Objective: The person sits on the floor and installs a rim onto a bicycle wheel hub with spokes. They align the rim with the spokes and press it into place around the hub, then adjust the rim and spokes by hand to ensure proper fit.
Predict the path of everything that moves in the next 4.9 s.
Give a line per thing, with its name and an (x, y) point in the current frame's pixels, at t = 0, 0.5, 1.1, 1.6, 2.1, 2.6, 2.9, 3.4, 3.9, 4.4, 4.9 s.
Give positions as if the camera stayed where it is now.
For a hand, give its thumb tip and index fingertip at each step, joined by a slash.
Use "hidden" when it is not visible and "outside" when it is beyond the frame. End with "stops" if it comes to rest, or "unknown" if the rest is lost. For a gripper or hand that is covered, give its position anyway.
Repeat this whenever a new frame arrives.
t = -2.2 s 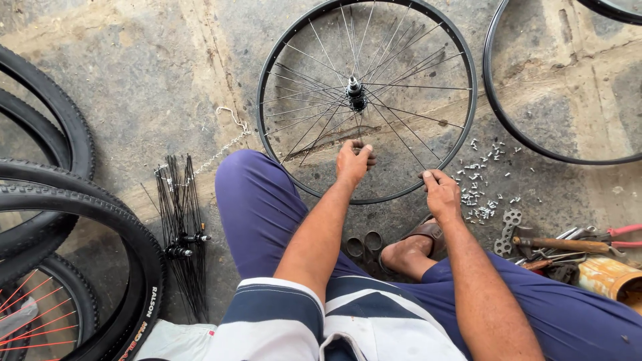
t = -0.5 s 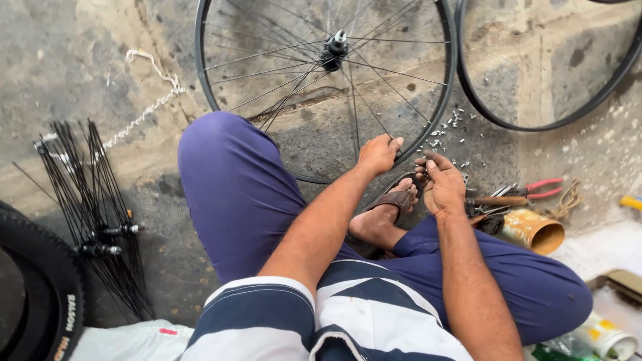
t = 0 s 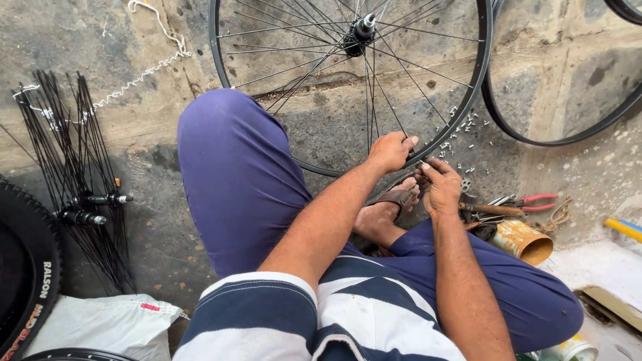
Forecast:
left hand: (416, 138)/(407, 147) (414, 138)/(404, 149) (411, 138)/(402, 149) (407, 144)/(398, 144) (401, 142)/(384, 143) (400, 143)/(384, 145) (400, 145)/(383, 148) (403, 143)/(385, 150) (405, 150)/(398, 153) (396, 144)/(386, 135) (369, 148)/(361, 144)
right hand: (426, 165)/(428, 160) (415, 161)/(415, 156) (412, 159)/(416, 156) (404, 157)/(407, 151) (403, 160)/(402, 150) (411, 154)/(411, 147) (410, 149)/(411, 146) (413, 148)/(417, 147) (414, 150)/(417, 150) (412, 150)/(415, 149) (418, 151)/(422, 149)

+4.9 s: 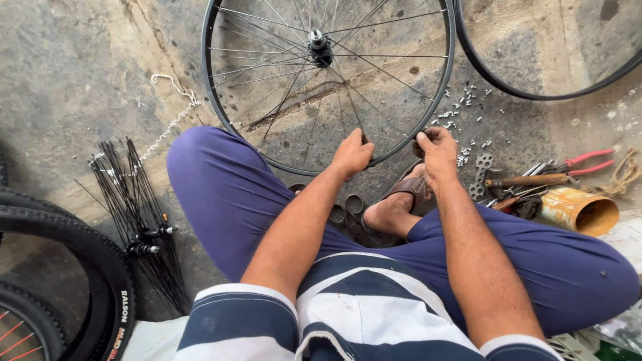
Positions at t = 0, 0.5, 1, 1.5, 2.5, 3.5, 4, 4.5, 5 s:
left hand: (370, 143)/(363, 142) (406, 134)/(397, 127) (409, 133)/(400, 126) (408, 132)/(402, 126) (409, 132)/(403, 127) (402, 135)/(409, 123) (400, 129)/(407, 118) (404, 133)/(405, 121) (398, 130)/(405, 119)
right hand: (419, 134)/(423, 132) (418, 154)/(419, 148) (419, 151)/(422, 145) (420, 150)/(422, 144) (419, 151)/(422, 144) (405, 141)/(407, 132) (401, 140)/(403, 132) stops

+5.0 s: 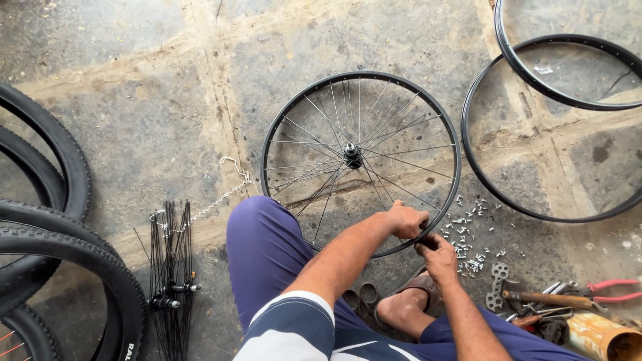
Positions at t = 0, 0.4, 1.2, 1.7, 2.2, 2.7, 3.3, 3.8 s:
left hand: (416, 235)/(424, 226) (416, 236)/(425, 228) (412, 236)/(423, 230) (351, 167)/(355, 158) (353, 192)/(342, 175) (360, 199)/(350, 186) (363, 191)/(359, 182) (363, 198)/(371, 205)
right hand: (417, 245)/(418, 239) (415, 256)/(411, 252) (407, 253)/(405, 253) (405, 250)/(403, 251) (404, 249)/(403, 250) (405, 248)/(404, 250) (409, 246)/(408, 248) (414, 245)/(413, 246)

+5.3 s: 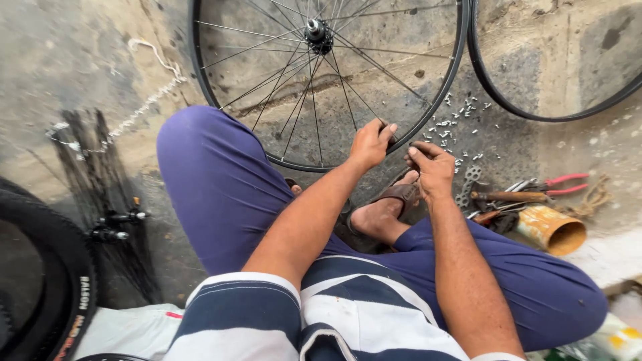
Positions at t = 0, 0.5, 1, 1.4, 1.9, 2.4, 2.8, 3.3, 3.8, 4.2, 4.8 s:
left hand: (395, 126)/(388, 133) (406, 124)/(399, 133) (404, 124)/(397, 134) (401, 125)/(395, 136) (400, 123)/(396, 136) (398, 138)/(401, 124) (390, 137)/(394, 119) (385, 132)/(390, 121) (384, 130)/(385, 125) (391, 118)/(388, 115) (394, 116)/(386, 110)
right hand: (412, 149)/(412, 144) (415, 146)/(419, 141) (412, 146)/(414, 142) (410, 148)/(413, 143) (410, 145)/(412, 140) (401, 144)/(404, 136) (393, 144)/(399, 135) (391, 142)/(394, 135) (390, 132)/(395, 128) (388, 121)/(395, 116) (385, 122)/(393, 112)

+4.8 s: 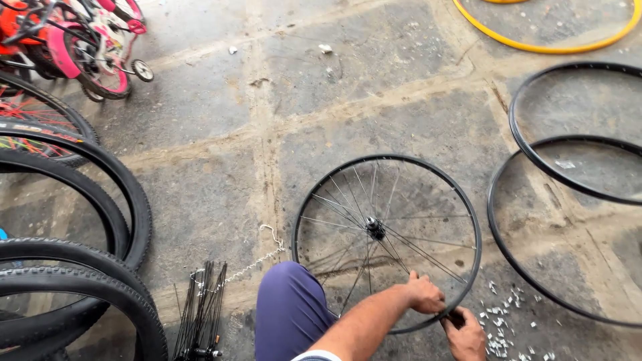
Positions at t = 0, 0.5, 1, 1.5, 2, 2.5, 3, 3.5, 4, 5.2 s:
left hand: (447, 308)/(441, 303) (439, 319)/(434, 315) (444, 317)/(439, 316) (445, 319)/(443, 316) (448, 317)/(444, 314) (429, 301)/(412, 297) (431, 331)/(425, 325) (450, 329)/(444, 323) (450, 330)/(444, 325) (447, 313)/(436, 299)
right hand: (440, 314)/(448, 306) (456, 338)/(464, 331) (481, 335)/(481, 327) (470, 332)/(470, 325) (465, 318)/(467, 318) (462, 324)/(464, 323) (471, 338)/(471, 333) (467, 348)/(479, 344) (465, 351)/(477, 347) (462, 336)/(466, 330)

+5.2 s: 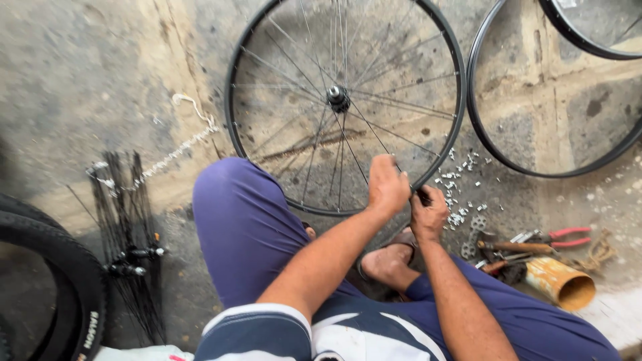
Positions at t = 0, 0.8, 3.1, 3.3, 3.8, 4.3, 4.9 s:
left hand: (406, 176)/(396, 163) (413, 183)/(415, 169) (389, 178)/(391, 166) (418, 233)/(417, 221) outside outside outside

